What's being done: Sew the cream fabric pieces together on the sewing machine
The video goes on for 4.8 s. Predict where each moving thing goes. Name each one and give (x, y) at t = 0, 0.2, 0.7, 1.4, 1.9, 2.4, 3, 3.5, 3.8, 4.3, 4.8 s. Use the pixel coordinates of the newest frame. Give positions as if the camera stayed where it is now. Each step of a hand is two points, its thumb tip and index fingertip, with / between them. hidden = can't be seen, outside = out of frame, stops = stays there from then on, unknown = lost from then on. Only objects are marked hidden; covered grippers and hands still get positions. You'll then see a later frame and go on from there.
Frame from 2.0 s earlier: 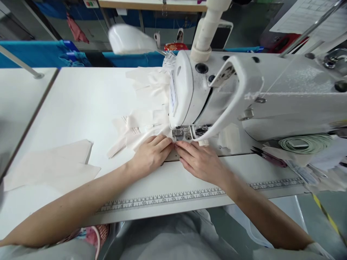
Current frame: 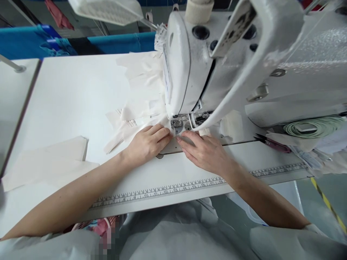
cream fabric piece with folded tail: (153, 121) (153, 121) (153, 118) (153, 120) (152, 121) (153, 124) (154, 120) (153, 116) (154, 115) (154, 108) (153, 116)
left hand: (166, 139)/(172, 137) (167, 138)/(172, 137) (169, 137)/(172, 136) (168, 139)/(172, 138) (168, 139)/(172, 137) (169, 147)/(173, 141) (168, 142)/(173, 136) (167, 136)/(172, 130) (167, 136)/(173, 129) (160, 122)/(161, 119) (134, 102)/(139, 96)
right hand: (186, 147)/(177, 140) (187, 146)/(178, 139) (185, 145)/(177, 138) (185, 145)/(177, 139) (184, 145)/(177, 137) (183, 145)/(177, 138) (181, 142)/(177, 131) (185, 133)/(183, 128) (190, 124)/(191, 126) (191, 126)/(195, 132) (191, 131)/(188, 130)

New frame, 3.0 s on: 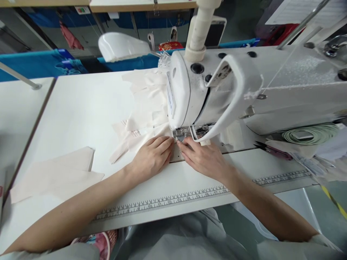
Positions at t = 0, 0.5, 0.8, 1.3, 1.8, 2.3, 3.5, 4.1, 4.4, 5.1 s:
cream fabric piece with folded tail: (157, 131) (156, 126) (157, 126) (157, 119) (157, 127) stops
sheer white lining piece: hidden hidden hidden hidden (134, 104) (125, 138) (171, 162) stops
left hand: (171, 152)/(176, 145) (169, 146)/(174, 139) (170, 145)/(175, 138) (163, 132)/(164, 129) (139, 114)/(143, 108) (118, 143)/(120, 147) (164, 190)/(169, 178) (175, 199)/(176, 181) (189, 206)/(186, 178) (190, 212)/(187, 184)
right hand: (184, 151)/(179, 141) (187, 142)/(185, 137) (192, 133)/(192, 135) (192, 136)/(197, 141) (193, 140)/(190, 139) (193, 141)/(190, 142) (186, 156)/(178, 153) (183, 157)/(174, 150) (183, 159)/(170, 152) (187, 158)/(174, 155)

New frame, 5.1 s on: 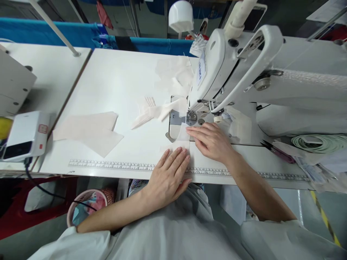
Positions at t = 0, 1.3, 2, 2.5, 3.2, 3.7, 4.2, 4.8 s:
flat cream fabric panel: (98, 138) (95, 151) (111, 156) (106, 159) (114, 156) (88, 164) (87, 164) (80, 162)
left hand: (189, 178)/(191, 156) (125, 153)/(126, 154) (143, 175)/(145, 159) (144, 179)/(145, 162) (144, 179)/(146, 163) (114, 183)/(111, 168) (108, 182)/(103, 166) (99, 181)/(95, 168)
right hand: (195, 137)/(184, 133) (193, 137)/(181, 135) (192, 140)/(181, 138) (157, 150)/(134, 144) (156, 147)/(137, 143) (122, 159)/(104, 156) (114, 157)/(98, 152) (113, 153)/(91, 148)

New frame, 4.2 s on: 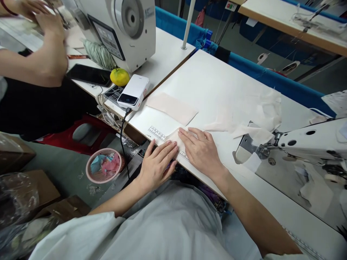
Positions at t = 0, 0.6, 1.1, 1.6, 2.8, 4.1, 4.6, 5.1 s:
flat cream fabric panel: (179, 139) (179, 138) (179, 136) (188, 139) (198, 150) (191, 142) (189, 140) (181, 139)
left hand: (174, 161)/(182, 148) (169, 156)/(177, 145) (168, 156)/(176, 146) (163, 152)/(170, 143) (177, 144)/(176, 145) (199, 172)/(207, 160) (179, 160)/(185, 147) (179, 162)/(182, 147)
right hand: (186, 144)/(177, 132) (188, 140)/(177, 126) (190, 140)/(179, 125) (222, 138)/(210, 127) (226, 158)/(221, 157) (228, 153)/(217, 143) (204, 150)/(192, 138) (183, 136)/(173, 123)

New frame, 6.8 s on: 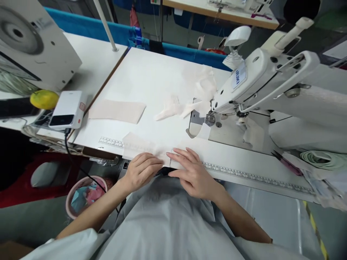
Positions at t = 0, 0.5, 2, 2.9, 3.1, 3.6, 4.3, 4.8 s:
sheer white lining piece: (203, 134) (203, 134) (203, 134) (203, 134) (203, 134) (200, 132) (197, 130) (197, 131)
flat cream fabric panel: (146, 148) (172, 157) (188, 135) (188, 137) (188, 137) (187, 138) (183, 136) (186, 135)
left hand: (159, 166)/(163, 168) (183, 143)/(178, 147) (199, 122)/(196, 123) (200, 123)/(197, 124) (200, 123)/(197, 124) (201, 123)/(196, 123) (182, 128)/(181, 121) (189, 140)/(188, 141)
right hand: (181, 175)/(170, 176) (192, 169)/(181, 164) (210, 135)/(206, 137) (210, 136)/(206, 139) (211, 137)/(206, 140) (210, 132)/(205, 125) (210, 132)/(204, 126) (213, 133)/(203, 125)

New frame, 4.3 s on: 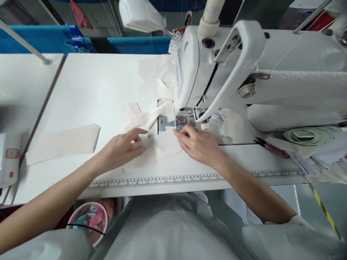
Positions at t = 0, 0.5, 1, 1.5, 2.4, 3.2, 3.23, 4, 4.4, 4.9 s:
sheer white lining piece: (167, 139) (168, 140) (168, 139) (167, 139) (169, 137) (169, 132) (170, 132) hidden hidden hidden
flat cream fabric panel: (155, 150) (156, 149) (156, 147) (155, 145) (154, 143) (156, 144) (156, 143) (163, 134) (153, 144) (153, 144)
small thin cream fabric piece: (234, 125) (234, 125) (234, 125) (234, 125) (234, 125) (234, 125) (234, 125) (235, 127) (238, 131) (241, 135)
left hand: (145, 146)/(146, 135) (156, 160)/(156, 159) (151, 158)/(156, 159) (155, 157)/(159, 156) (169, 154)/(173, 151) (169, 149)/(174, 145) (169, 149)/(174, 145) (183, 161)/(197, 155) (231, 142)/(233, 147) (238, 139)/(239, 144)
right hand: (181, 139)/(175, 131) (185, 139)/(174, 131) (185, 139)/(175, 131) (186, 137)/(174, 130) (188, 138)/(176, 130) (188, 137)/(176, 129) (188, 137)/(176, 129) (246, 140)/(245, 137) (249, 138)/(243, 141) (258, 136)/(250, 140)

